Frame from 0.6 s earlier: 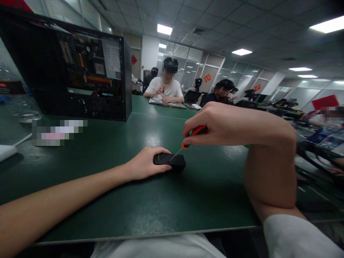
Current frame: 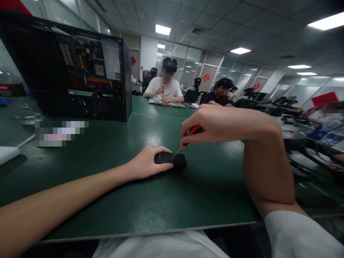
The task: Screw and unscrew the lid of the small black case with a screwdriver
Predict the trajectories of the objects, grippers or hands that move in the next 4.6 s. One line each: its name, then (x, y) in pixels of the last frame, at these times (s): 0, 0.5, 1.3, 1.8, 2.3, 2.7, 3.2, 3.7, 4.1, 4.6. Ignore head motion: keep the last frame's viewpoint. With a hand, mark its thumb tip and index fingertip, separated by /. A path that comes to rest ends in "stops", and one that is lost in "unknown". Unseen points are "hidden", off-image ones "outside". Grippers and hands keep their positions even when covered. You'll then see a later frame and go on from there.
orange and black screwdriver: (186, 140) (180, 142) (178, 142) (188, 131) (184, 134) (183, 133) (183, 134) (184, 135) (188, 136) (199, 147)
black case lid: (170, 158) (171, 159) (172, 159) (168, 160) (168, 161) (168, 161) (168, 161) (168, 161) (167, 162) (166, 163)
right hand: (185, 140)/(188, 142) (179, 146)/(174, 145) (176, 143)/(164, 144) (187, 127)/(179, 129) (181, 132)/(176, 133) (181, 131)/(176, 132) (178, 132)/(175, 133) (183, 133)/(176, 134) (192, 138)/(185, 138) (205, 148)/(197, 153)

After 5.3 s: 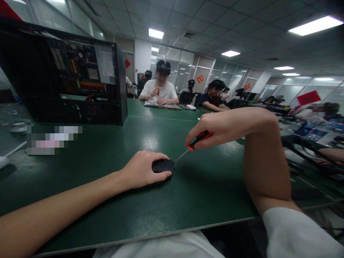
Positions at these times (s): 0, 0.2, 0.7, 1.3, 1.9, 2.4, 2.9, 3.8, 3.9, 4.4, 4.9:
orange and black screwdriver: (192, 145) (192, 146) (192, 148) (191, 146) (194, 151) (183, 160) (181, 160) (180, 157) (180, 157) (179, 155) (175, 156)
black case lid: (162, 165) (162, 165) (163, 165) (163, 165) (163, 165) (163, 164) (162, 161) (164, 163) (165, 164) (150, 148) (149, 149)
left hand: (170, 174)/(170, 163) (170, 174)/(170, 163) (170, 173)/(170, 163) (170, 174)/(170, 163) (171, 174)/(170, 163) (169, 174)/(170, 160) (164, 172)/(164, 161) (167, 174)/(168, 161) (167, 174)/(168, 162) (154, 140)/(149, 154) (152, 145)/(146, 150)
right hand: (197, 147)/(188, 151) (197, 147)/(188, 151) (197, 150)/(188, 152) (197, 148)/(188, 150) (189, 159)/(197, 158) (177, 166)/(182, 164) (179, 165)/(172, 159) (179, 162)/(168, 159) (179, 163)/(167, 160) (181, 158)/(173, 154) (174, 164)/(168, 155)

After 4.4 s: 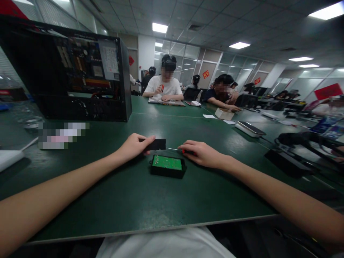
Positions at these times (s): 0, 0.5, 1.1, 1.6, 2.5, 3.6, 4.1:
orange and black screwdriver: (184, 151) (179, 151) (171, 178) stops
small black case with circuit board: (168, 167) (167, 166) (178, 152) (255, 139) (256, 142) stops
black case lid: (154, 144) (153, 145) (154, 149) (162, 150) (170, 161) (258, 137) (257, 138)
left hand: (158, 136)/(154, 150) (156, 140)/(151, 146) (154, 146)/(151, 147) (161, 145)/(160, 152) (170, 161)/(170, 160) (171, 168)/(172, 172) (170, 168)/(171, 172)
right hand: (185, 154)/(177, 151) (178, 160)/(172, 151) (179, 158)/(173, 141) (249, 135)/(254, 134) (172, 156)/(170, 172) (255, 136)/(257, 136) (251, 137)/(255, 136)

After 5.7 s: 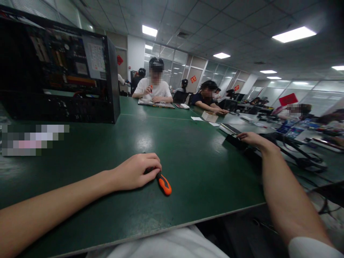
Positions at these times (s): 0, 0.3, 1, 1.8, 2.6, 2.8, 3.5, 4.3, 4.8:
orange and black screwdriver: (162, 180) (159, 180) (163, 162) (170, 137) (186, 139) (184, 140) (181, 141) stops
small black case with circuit board: hidden hidden (237, 147) (171, 160) (167, 164) (167, 165) (165, 164) stops
black case lid: hidden hidden (239, 142) (171, 153) (166, 158) (166, 157) (163, 157) stops
left hand: (159, 171)/(161, 175) (152, 175)/(162, 176) (156, 163)/(161, 161) (158, 158)/(163, 138) (163, 166)/(164, 154) (163, 166)/(165, 154) (164, 166)/(165, 155) (164, 165)/(165, 155) (162, 169)/(165, 155)

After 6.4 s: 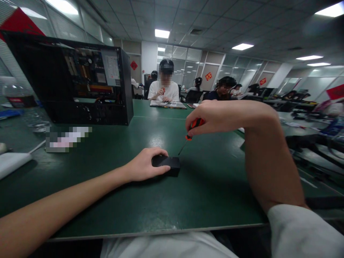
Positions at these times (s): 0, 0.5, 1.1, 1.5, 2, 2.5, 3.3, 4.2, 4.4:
orange and black screwdriver: (190, 135) (184, 137) (182, 136) (179, 136) (186, 145) (190, 149) (191, 148) (192, 151) (194, 160)
black case lid: (166, 161) (167, 162) (167, 162) (168, 162) (160, 165) (162, 165) stops
left hand: (170, 169)/(170, 160) (170, 169)/(173, 160) (171, 168)/(174, 159) (172, 169)/(173, 159) (164, 175)/(168, 164) (169, 176)/(168, 166) stops
right hand: (188, 136)/(188, 139) (185, 136)/(185, 138) (180, 135)/(180, 137) (173, 133)/(172, 132) (192, 148)/(186, 152) (196, 151)/(191, 157) (196, 149)/(189, 153) (193, 158)/(192, 157) (191, 165)/(190, 165)

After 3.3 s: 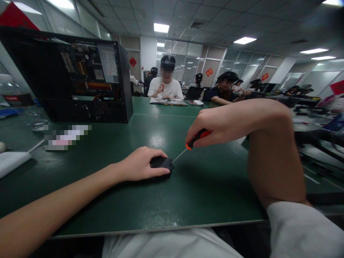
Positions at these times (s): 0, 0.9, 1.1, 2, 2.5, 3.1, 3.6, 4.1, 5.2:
orange and black screwdriver: (191, 144) (193, 147) (194, 156) (185, 157) (184, 155) (183, 152) (181, 155) (185, 151) (183, 168)
small black case with circuit board: (163, 168) (163, 167) (164, 166) (166, 167) (166, 166) (167, 167) (168, 168) (167, 165) (253, 138)
black case lid: (161, 163) (162, 162) (162, 161) (164, 160) (166, 158) (166, 159) (167, 159) (158, 144) (167, 160)
left hand: (169, 173)/(168, 162) (170, 172)/(170, 160) (171, 171)/(171, 160) (167, 168)/(167, 158) (165, 169)/(165, 158) (166, 170)/(167, 158) (167, 169)/(167, 158) (158, 141)/(154, 153) (168, 152)/(167, 156)
right hand: (197, 146)/(189, 150) (193, 154)/(192, 154) (191, 161)/(190, 162) (184, 162)/(178, 157) (184, 159)/(176, 154) (186, 158)/(177, 152) (185, 160)/(175, 155) (187, 154)/(181, 150) (243, 138)/(243, 127)

